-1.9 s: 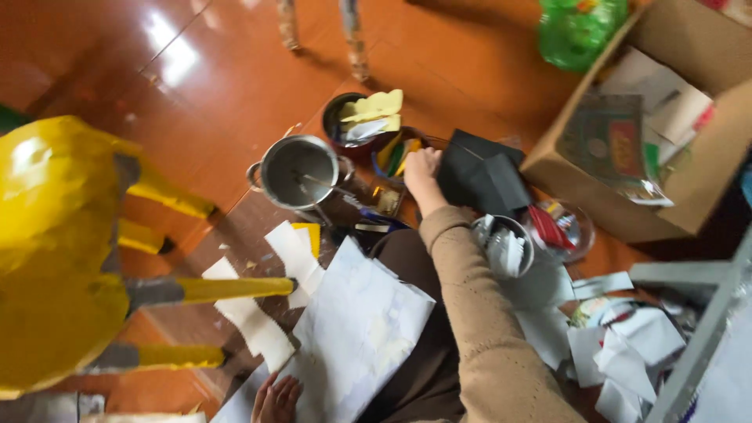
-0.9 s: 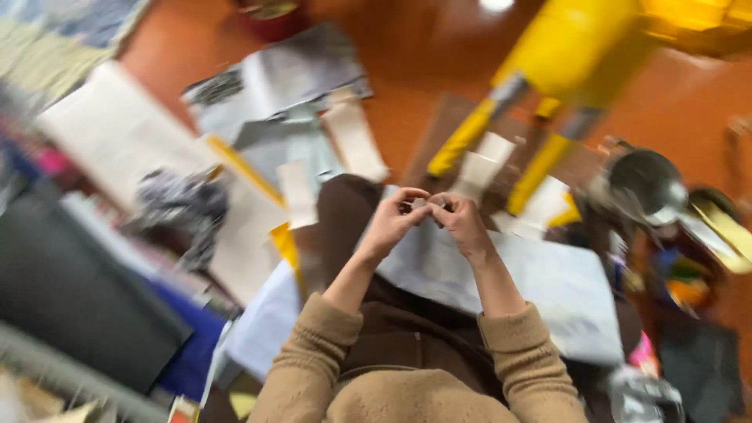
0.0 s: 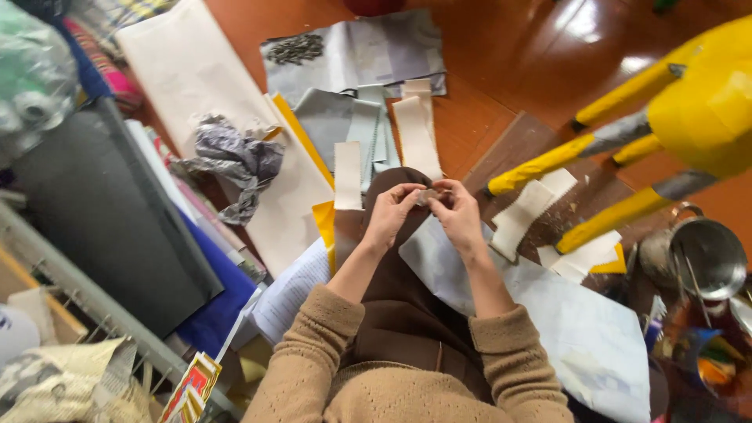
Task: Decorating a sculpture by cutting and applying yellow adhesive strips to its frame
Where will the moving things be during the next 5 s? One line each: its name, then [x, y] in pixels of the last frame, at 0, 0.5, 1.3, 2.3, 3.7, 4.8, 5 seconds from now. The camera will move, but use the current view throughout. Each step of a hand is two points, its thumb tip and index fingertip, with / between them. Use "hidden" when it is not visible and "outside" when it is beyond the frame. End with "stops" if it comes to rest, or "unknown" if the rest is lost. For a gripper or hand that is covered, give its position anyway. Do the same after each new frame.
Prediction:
small round gold foil ornaments: [428, 195] [431, 202] [438, 201] [397, 229] [400, 230] [400, 239] [398, 240]
folded grey-blue backing paper sheets: [325, 123] [325, 123] [325, 123] [332, 107] [287, 72] [409, 127] [408, 127]
left hand: [421, 191]/[424, 185] [427, 202]/[427, 190] [436, 203]/[434, 201] [362, 115]/[356, 99] [262, 24]/[272, 42] [370, 149]/[367, 160] [375, 164]/[370, 168]
right hand: [428, 200]/[434, 183] [440, 212]/[430, 206] [445, 202]/[446, 193] [396, 226]/[397, 227] [399, 227]/[398, 227] [398, 235]/[397, 234] [397, 235]/[397, 235]

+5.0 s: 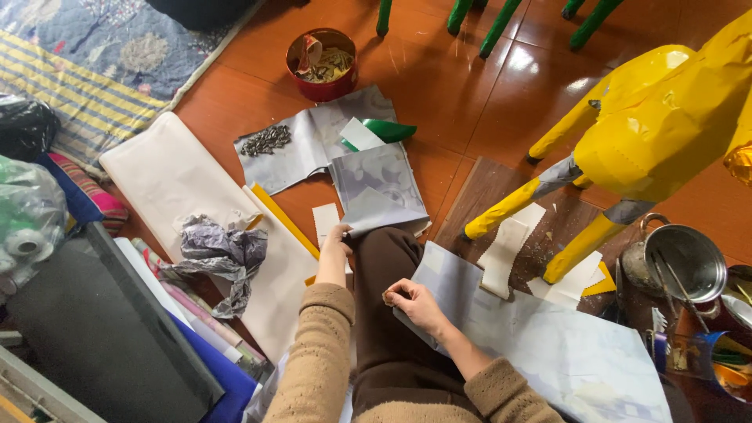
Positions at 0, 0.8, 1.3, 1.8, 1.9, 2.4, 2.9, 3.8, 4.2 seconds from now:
small round gold foil ornaments: [388, 298] [395, 282] [389, 256] [406, 227] [407, 227] [414, 194] hidden hidden hidden
folded grey-blue backing paper sheets: [378, 188] [400, 208] [387, 234] [393, 233] [397, 232] [398, 236] [400, 229] [387, 238] [389, 241]
left hand: [355, 226]/[351, 231] [372, 224]/[359, 215] [373, 249]/[362, 247] [382, 250]/[368, 242] [386, 247]/[371, 238] [383, 246]/[371, 238] [382, 227]/[379, 233] [370, 240]/[372, 243] [374, 240]/[374, 244]
right hand: [386, 295]/[386, 294] [394, 277]/[394, 276] [391, 248]/[392, 253] [405, 224]/[409, 226] [406, 224]/[409, 225] [414, 191]/[414, 185] [382, 247]/[381, 234] [391, 236]/[383, 232] [406, 205]/[403, 200]

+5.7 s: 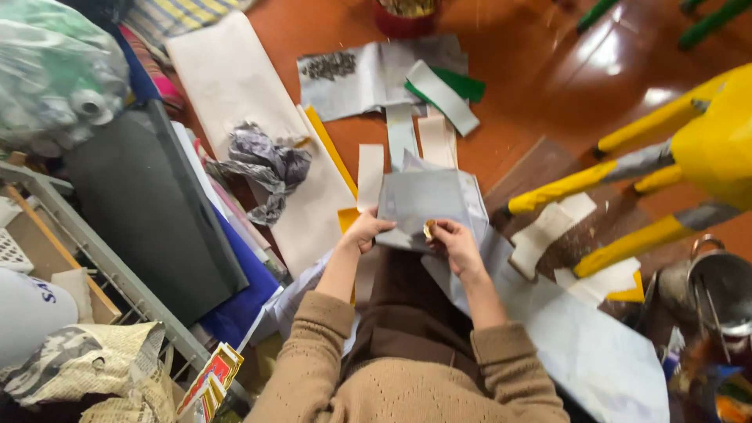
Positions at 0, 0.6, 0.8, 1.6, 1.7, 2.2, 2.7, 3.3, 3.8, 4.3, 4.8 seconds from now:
small round gold foil ornaments: [429, 229] [458, 160] [458, 164] [409, 191] [419, 177] outside [425, 167] [433, 174] [433, 226] [433, 226] [454, 239]
right hand: [430, 225]/[430, 224] [460, 161]/[462, 157] [458, 168]/[460, 166] [417, 185]/[412, 187] [412, 221]/[413, 223] outside [437, 165]/[432, 166] [447, 179]/[435, 178] [441, 180]/[437, 187] [421, 232]/[426, 224] [403, 208]/[404, 204]

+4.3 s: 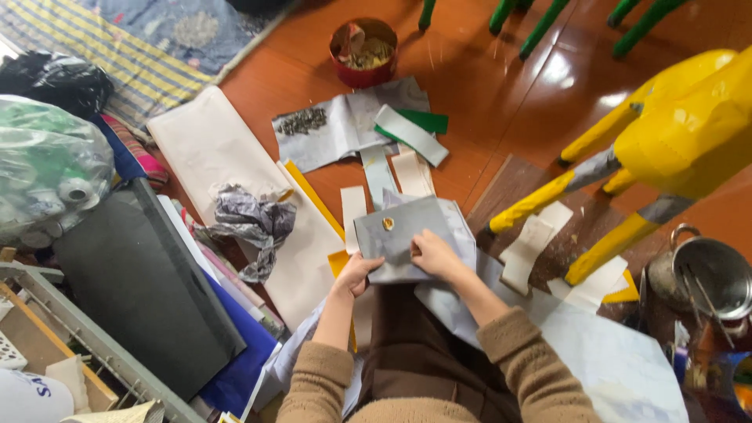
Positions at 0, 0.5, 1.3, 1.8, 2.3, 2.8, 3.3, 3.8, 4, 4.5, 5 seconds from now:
small round gold foil ornaments: [389, 223] [419, 241] [477, 277] [506, 293] [590, 307] outside hidden hidden hidden hidden hidden
folded grey-blue backing paper sheets: [405, 237] [420, 240] [307, 156] [250, 192] stops
left hand: [390, 255]/[381, 248] [394, 263]/[387, 245] [288, 188]/[277, 180] [267, 233]/[236, 235] [433, 216]/[432, 195] [434, 218]/[437, 213] [434, 219]/[438, 217] [432, 222]/[436, 217] [436, 222]/[438, 218] [445, 179]/[446, 169] [450, 118]/[474, 114]
right hand: [412, 259]/[415, 251] [390, 239]/[391, 235] [472, 278]/[478, 283] [509, 289]/[510, 300] [602, 313]/[596, 310] outside outside [751, 400]/outside outside [594, 269]/[598, 241] [532, 123]/[506, 129]

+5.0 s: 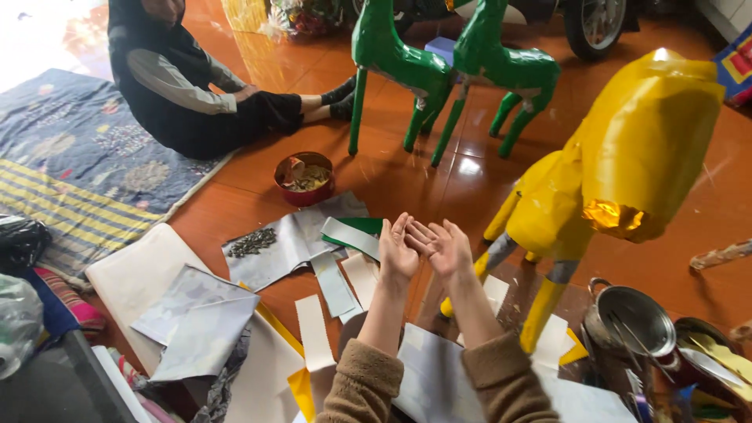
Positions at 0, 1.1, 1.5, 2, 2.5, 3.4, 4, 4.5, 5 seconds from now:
left hand: [384, 221]/[403, 215] [398, 225]/[415, 217] [387, 232]/[407, 226] [377, 247]/[396, 239] [377, 293]/[386, 290] [479, 287]/[479, 261] [472, 295]/[472, 256] [497, 265]/[491, 238] [492, 265]/[489, 240]
right hand: [444, 218]/[428, 224] [474, 232]/[434, 222] [436, 210]/[413, 230] [381, 298]/[390, 265] [447, 358]/[440, 355] [536, 294]/[555, 284] [599, 274]/[606, 263] [666, 242]/[673, 239] [626, 222]/[631, 229]

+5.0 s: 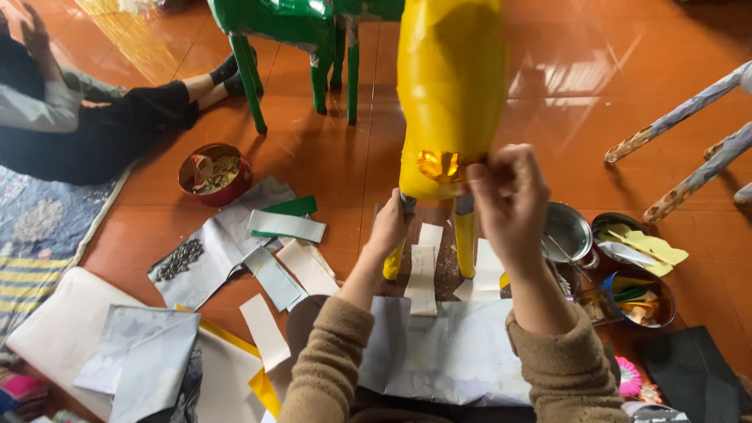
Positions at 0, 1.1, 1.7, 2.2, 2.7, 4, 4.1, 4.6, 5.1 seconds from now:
yellow paper horse sculpture: [444, 141] [464, 142] [500, 164] [500, 163] [460, 138] [411, 111] [409, 117] [398, 156] [392, 181]
left hand: [413, 218]/[403, 193] [348, 253]/[340, 230] [391, 247]/[396, 235] [391, 249]/[396, 238] [389, 251]/[390, 231] [356, 301]/[342, 258] [351, 303]/[337, 261] [356, 250]/[350, 244] [391, 208]/[396, 217]
right hand: [475, 168]/[485, 173] [502, 225]/[507, 217] [499, 200]/[496, 191] [487, 215]/[477, 206] [440, 227]/[459, 207] [467, 255]/[480, 224] [467, 264]/[477, 236] [538, 229]/[509, 209] [437, 319]/[429, 301]

